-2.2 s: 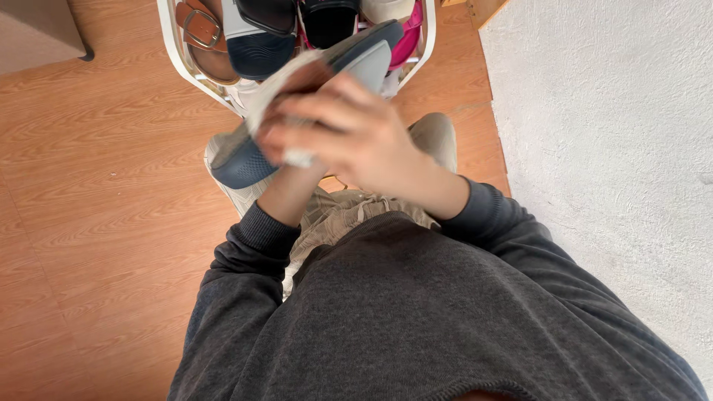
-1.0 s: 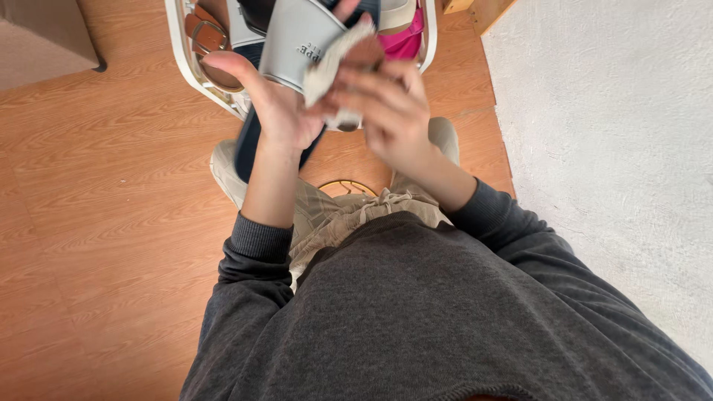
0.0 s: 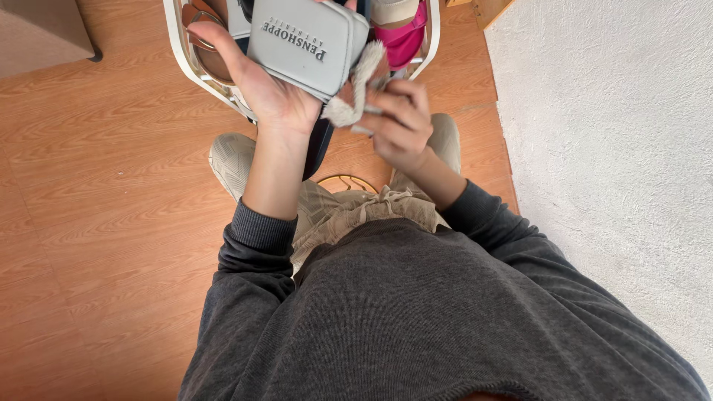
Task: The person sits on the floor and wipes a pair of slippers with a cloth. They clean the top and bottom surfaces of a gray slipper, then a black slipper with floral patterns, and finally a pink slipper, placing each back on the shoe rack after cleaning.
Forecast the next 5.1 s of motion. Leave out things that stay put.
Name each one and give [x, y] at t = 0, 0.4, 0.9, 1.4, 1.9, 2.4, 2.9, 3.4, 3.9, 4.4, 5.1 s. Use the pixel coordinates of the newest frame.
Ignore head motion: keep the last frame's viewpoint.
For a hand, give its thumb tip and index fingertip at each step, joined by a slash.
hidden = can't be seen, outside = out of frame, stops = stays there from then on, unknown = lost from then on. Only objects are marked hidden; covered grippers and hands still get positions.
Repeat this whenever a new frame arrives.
navy slide slipper with gray strap: [312, 65] [318, 63] [308, 66] [302, 74] [274, 71] [287, 83] [306, 58] [320, 64] [311, 67] [295, 64] [308, 102]
brown and white cloth: [359, 87] [384, 54] [386, 33] [391, 20] [396, 20] [383, 24] [378, 68] [372, 53] [342, 71] [361, 89] [357, 43]
left hand: [192, 36]/outside [204, 28]/outside [322, 28]/[332, 19] [343, 48]/[343, 42] [350, 71]/[346, 59] [357, 79]/[350, 64] [259, 31]/[275, 9] [243, 26]/outside [246, 58]/[323, 3] [203, 47]/outside [377, 121]/[382, 96]
right hand: [367, 114]/[355, 114] [382, 99]/[377, 88] [413, 49]/[400, 16] [388, 57]/[369, 42] [421, 24]/outside [398, 46]/[389, 17] [376, 71]/[387, 46] [377, 69]/[384, 41] [366, 92]/[344, 70] [398, 110]/[373, 86] [386, 54]/[350, 43]

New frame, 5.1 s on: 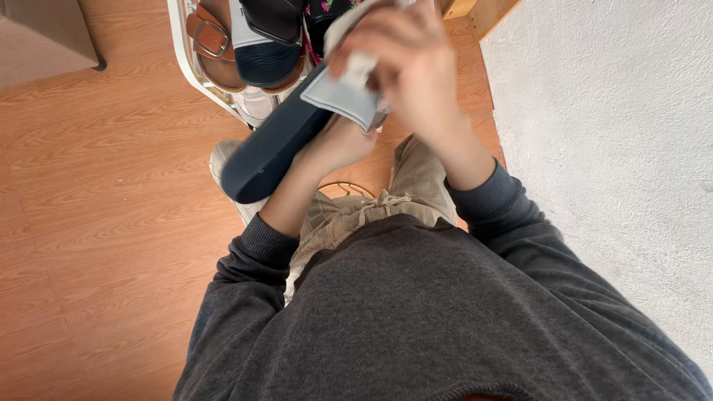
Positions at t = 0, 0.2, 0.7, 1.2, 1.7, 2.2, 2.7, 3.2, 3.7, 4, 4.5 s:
navy slide slipper with gray strap: [309, 106] [303, 107] [298, 94] [314, 88] [308, 78] [303, 57] [340, 58] [376, 49] [323, 49] [361, 64] [347, 59]
brown and white cloth: [356, 47] [350, 60] [408, 39] [395, 16] [415, 29] [380, 66] [393, 32] [458, 32] [386, 45] [382, 71] [360, 78]
left hand: [376, 124]/[381, 99] [378, 122]/[383, 91] [356, 111]/[379, 80] [358, 74]/[349, 73] [332, 55]/[337, 61] [264, 36]/[276, 28] [368, 83]/[374, 49] [296, 69]/[318, 41] [289, 65]/[344, 62] [338, 88]/[367, 88] [327, 74]/[350, 70]
right hand: [384, 57]/[349, 46] [376, 77]/[343, 60] [417, 49]/[417, 16] [406, 55]/[386, 39] [435, 46]/[415, 28] [389, 78]/[388, 44] [378, 73]/[395, 31] [429, 21]/outside [392, 82]/[401, 40] [372, 78]/[368, 45] [364, 75]/[359, 48]

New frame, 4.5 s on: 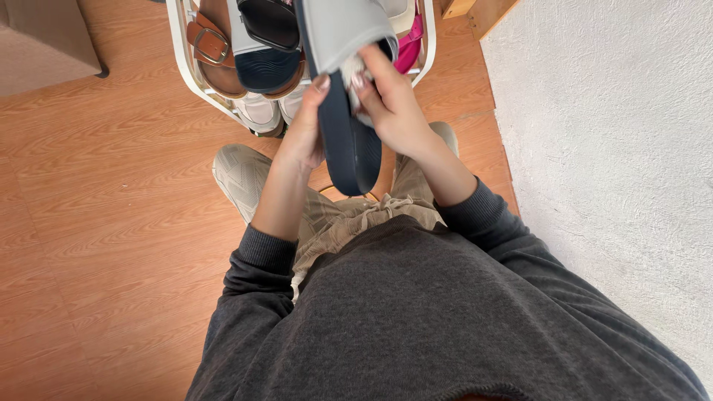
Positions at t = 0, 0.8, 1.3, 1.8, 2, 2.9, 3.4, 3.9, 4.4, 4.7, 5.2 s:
navy slide slipper with gray strap: [343, 65] [281, 49] [308, 50] [338, 73] [334, 71] [256, 40] [318, 58] [325, 60] [318, 52] [267, 41] [295, 46]
brown and white cloth: [356, 84] [323, 72] [330, 62] hidden hidden [340, 77] [328, 81] [327, 72] [311, 62] [302, 56] [328, 63]
left hand: [323, 80]/[346, 75] [256, 51]/[313, 45] [282, 67]/[313, 47] [314, 101]/[331, 74] [311, 92]/[330, 76] [219, 47]/[273, 28] [290, 72]/[330, 66] [297, 75]/[329, 74] [311, 72]/[308, 39] [248, 46]/[268, 40] [276, 52]/[294, 36]
right hand: [360, 81]/[354, 54] [367, 128]/[334, 92] [340, 94]/[334, 32] [344, 58]/[330, 55] [339, 64]/[327, 52] [359, 110]/[350, 78] [336, 70]/[326, 30] [331, 42]/[328, 42] [337, 50]/[332, 37] [342, 103]/[323, 83] [330, 87]/[326, 34]

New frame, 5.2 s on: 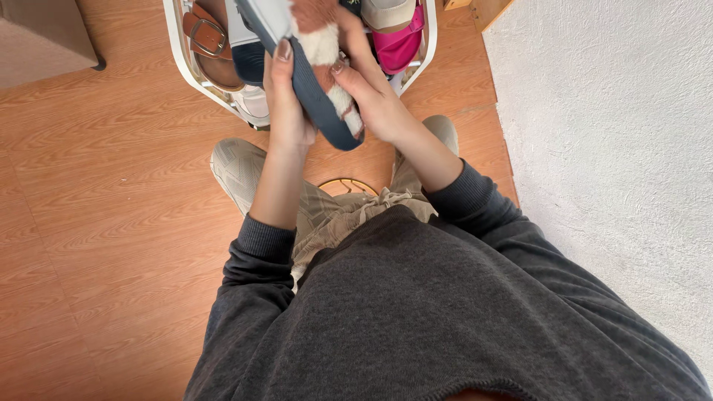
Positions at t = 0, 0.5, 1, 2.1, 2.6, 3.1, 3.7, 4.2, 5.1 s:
navy slide slipper with gray strap: [292, 39] [247, 27] [233, 24] [360, 28] [362, 38] [352, 52] [332, 56] [303, 86] [300, 103]
brown and white cloth: [325, 56] [363, 43] [346, 93] [365, 78] [357, 94] [361, 117] [403, 72] [402, 29] [343, 52]
left hand: [272, 45]/[291, 29] [242, 27]/[224, 36] [245, 39]/[233, 45] [329, 90]/[316, 86] [316, 76]/[352, 55] [316, 68]/[346, 49] [264, 67]/[313, 25] [359, 103]/[369, 66] [359, 106]/[360, 88]
right hand: [327, 80]/[323, 26] [353, 95]/[360, 41] [384, 110]/[362, 95] [387, 43]/[364, 34] [378, 61]/[357, 48] [361, 96]/[356, 77] [418, 72]/[414, 22] [410, 51]/[411, 21] [359, 74]/[336, 56]

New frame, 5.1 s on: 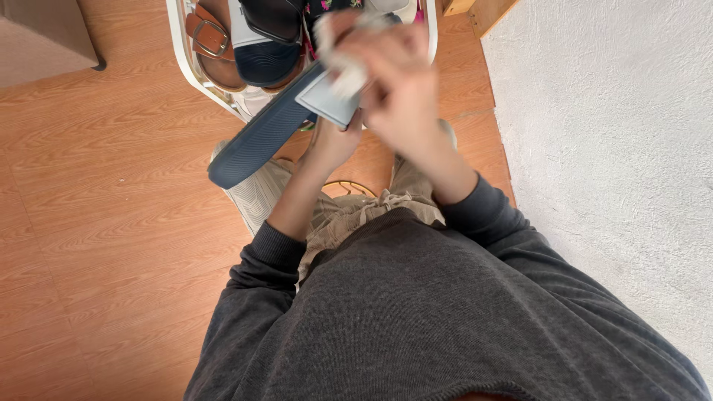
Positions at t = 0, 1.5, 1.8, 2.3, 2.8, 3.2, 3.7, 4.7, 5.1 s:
navy slide slipper with gray strap: [303, 100] [322, 77] [312, 74] [293, 60] [323, 72] [314, 98] [309, 100] [344, 84] [347, 69]
brown and white cloth: [348, 50] [358, 41] [331, 107] [322, 106] [381, 24] [373, 25] [336, 78] [351, 38] [337, 32]
left hand: [362, 105]/[363, 87] [248, 71]/[311, 14] [209, 74]/[284, 0] [180, 66]/[233, 9] [329, 80]/[335, 35] [370, 121]/[378, 100] [362, 132]/[383, 116] [374, 132]/[375, 108] [346, 155]/[344, 157]
right hand: [363, 72]/[341, 53] [370, 77]/[356, 42] [349, 123]/[327, 118] [346, 119]/[327, 105] [381, 44]/[389, 5] [389, 46]/[379, 12] [361, 95]/[342, 70] [325, 100]/[318, 86] [347, 51]/[349, 35]

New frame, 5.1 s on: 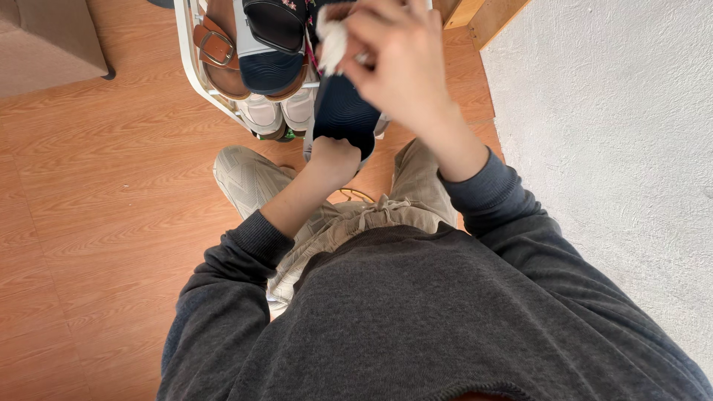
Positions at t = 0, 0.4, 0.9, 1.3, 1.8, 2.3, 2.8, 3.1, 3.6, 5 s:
navy slide slipper with gray strap: [348, 78] [293, 64] [331, 81] [313, 62] [314, 69] [294, 64] [309, 76] [305, 93] [298, 114] [339, 70]
brown and white cloth: [336, 42] [370, 72] [332, 43] [339, 55] [333, 86] [329, 113] [391, 44] [406, 38] [375, 59] [402, 74]
left hand: [346, 161]/[344, 164] [351, 130]/[347, 124] [288, 47]/[340, 37] [244, 44]/[321, 24] [237, 38]/[310, 12] [201, 34]/[258, 3] [293, 53]/[332, 35] [355, 108]/[365, 87] [366, 131]/[380, 115] [361, 92]/[356, 89]
right hand: [346, 60]/[348, 45] [376, 84]/[372, 66] [349, 82]/[345, 46] [355, 82]/[347, 54] [350, 107]/[340, 87] [344, 128]/[331, 110] [394, 60]/[396, 26] [425, 57]/[416, 18] [402, 74]/[380, 52] [370, 99]/[393, 80]

